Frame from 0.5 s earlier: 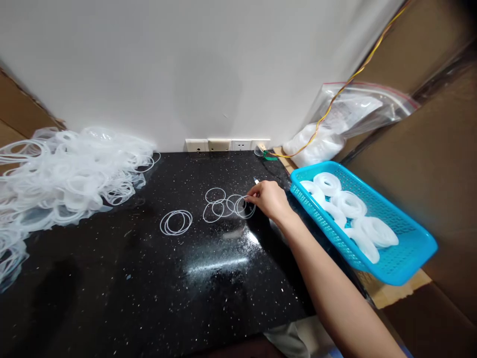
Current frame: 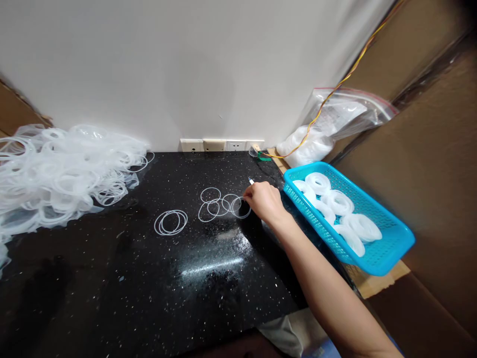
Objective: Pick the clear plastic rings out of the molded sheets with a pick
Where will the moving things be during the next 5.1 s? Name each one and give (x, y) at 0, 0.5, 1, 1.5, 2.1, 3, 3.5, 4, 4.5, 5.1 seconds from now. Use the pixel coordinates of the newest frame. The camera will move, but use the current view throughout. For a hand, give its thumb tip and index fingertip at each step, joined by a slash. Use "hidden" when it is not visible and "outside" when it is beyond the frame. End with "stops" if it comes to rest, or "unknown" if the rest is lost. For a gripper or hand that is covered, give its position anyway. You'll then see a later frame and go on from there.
bunch of clear plastic rings: (171, 223) (171, 223) (169, 224) (164, 223) (163, 222) (166, 223) (172, 224) (189, 213) stops
thin clear plastic ring loops: hidden hidden hidden (217, 221) (215, 257) (215, 257) (215, 257) (215, 257) (214, 257) (201, 265)
right hand: (248, 195)/(244, 197) (257, 204)/(254, 206) (227, 219)/(225, 218) (227, 230)/(223, 232) (214, 224)/(215, 225) (187, 215)/(182, 202) (190, 216)/(190, 216) (223, 203)/(222, 205) (225, 243)/(225, 234) (219, 252)/(219, 250)

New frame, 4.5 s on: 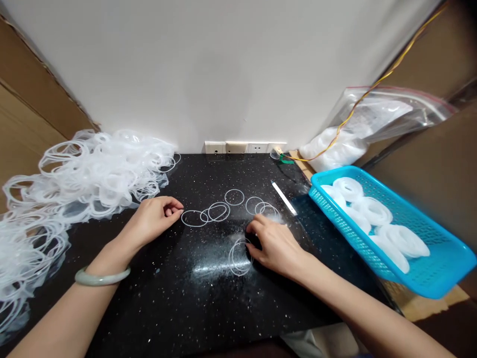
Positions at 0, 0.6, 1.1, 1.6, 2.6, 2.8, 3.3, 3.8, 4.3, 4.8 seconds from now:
bunch of clear plastic rings: (215, 213) (215, 213) (215, 213) (215, 213) (212, 213) (217, 211) (216, 227) (290, 222) (418, 233) hidden
thin clear plastic ring loops: (241, 257) (231, 264) hidden hidden hidden hidden hidden hidden hidden hidden
clear plastic ring: (269, 213) (269, 213) (268, 214) (258, 204) hidden hidden hidden hidden hidden hidden
left hand: (181, 212)/(182, 212) (231, 259)/(226, 266) unknown
right hand: (251, 244)/(250, 235) (249, 253)/(248, 251) (274, 228)/(274, 222) (262, 209)/(260, 210) (221, 211)/(227, 203) (229, 208)/(229, 205) (220, 216)/(223, 212) (297, 212)/(291, 212) (434, 228)/(420, 223) (337, 197)/(337, 194)

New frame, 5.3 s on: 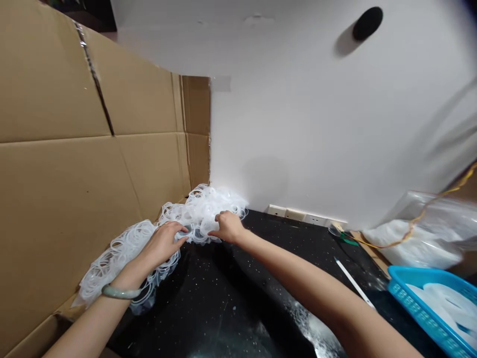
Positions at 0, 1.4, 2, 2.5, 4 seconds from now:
molded clear plastic ring sheet: (205, 221) (348, 222) (312, 220) (323, 188) (298, 264)
left hand: (189, 236)/(189, 234) (294, 192)/(285, 189) (281, 165)/(276, 166) (284, 171)/(279, 172) (256, 326)/(265, 312)
right hand: (213, 232)/(216, 225) (400, 140)/(405, 143) (374, 157)/(380, 160) (389, 164)/(387, 171) (381, 328)/(371, 324)

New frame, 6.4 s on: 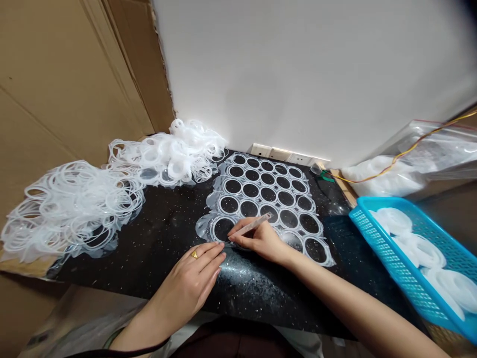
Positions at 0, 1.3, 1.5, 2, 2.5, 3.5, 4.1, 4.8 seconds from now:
white pick tool: (250, 226) (254, 185) (277, 167) (258, 189) (270, 206) (250, 200) (245, 227) (245, 195)
molded clear plastic ring sheet: (265, 204) (263, 206) (261, 205) (265, 195) stops
left hand: (215, 271)/(229, 257) (213, 271)/(231, 257) (215, 273)/(231, 261) (229, 210)/(230, 208) (224, 228)/(231, 223) (224, 230)/(229, 225) (224, 227)/(230, 224) (217, 220)/(224, 220)
right hand: (230, 238)/(230, 239) (246, 179)/(237, 175) (260, 165)/(253, 164) (236, 201)/(232, 202) (253, 209)/(247, 211) (233, 207)/(230, 210) (231, 218)/(224, 216) (228, 203)/(226, 206)

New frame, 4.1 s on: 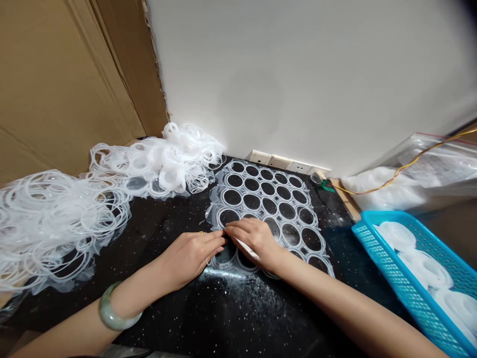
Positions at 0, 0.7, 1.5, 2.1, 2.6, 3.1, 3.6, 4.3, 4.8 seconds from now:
white pick tool: (246, 248) (246, 210) (243, 213) (236, 236) (252, 213) (252, 212) (245, 219) (253, 187) (251, 190)
left hand: (222, 249)/(229, 243) (215, 241)/(222, 240) (216, 241)/(224, 240) (212, 239)/(220, 244) (210, 240)/(220, 240) (211, 240)/(218, 241) (210, 240)/(218, 241) (220, 218)/(232, 215) (221, 219)/(232, 216)
right hand: (231, 237)/(222, 234) (227, 219)/(225, 222) (228, 222)/(223, 226) (224, 227)/(223, 230) (242, 209)/(238, 210) (228, 217)/(228, 220) (226, 219)/(223, 221) (234, 196)/(236, 200) (233, 197)/(235, 201)

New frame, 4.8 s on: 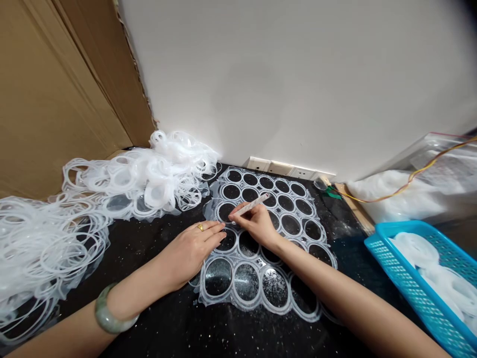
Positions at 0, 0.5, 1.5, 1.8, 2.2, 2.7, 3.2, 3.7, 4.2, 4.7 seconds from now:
white pick tool: (250, 206) (245, 219) (292, 163) (275, 179) (260, 178) (247, 180) (242, 186) (249, 175) (275, 165) (255, 160)
molded clear plastic ring sheet: (264, 233) (262, 235) (266, 237) (267, 242) (267, 238) stops
left hand: (215, 243)/(229, 237) (215, 240)/(228, 237) (211, 241)/(226, 239) (217, 228)/(225, 219) (219, 209)/(228, 209) (221, 209)/(229, 209) (221, 209)/(230, 209) (220, 207)/(229, 210) (225, 201)/(231, 203) (225, 184)/(230, 185)
right hand: (229, 215)/(232, 218) (228, 222)/(225, 225) (277, 161)/(274, 164) (251, 191)/(251, 196) (237, 192)/(238, 195) (229, 190)/(230, 193) (228, 194)/(227, 197) (244, 175)/(240, 176) (254, 173)/(254, 178) (236, 170)/(238, 173)

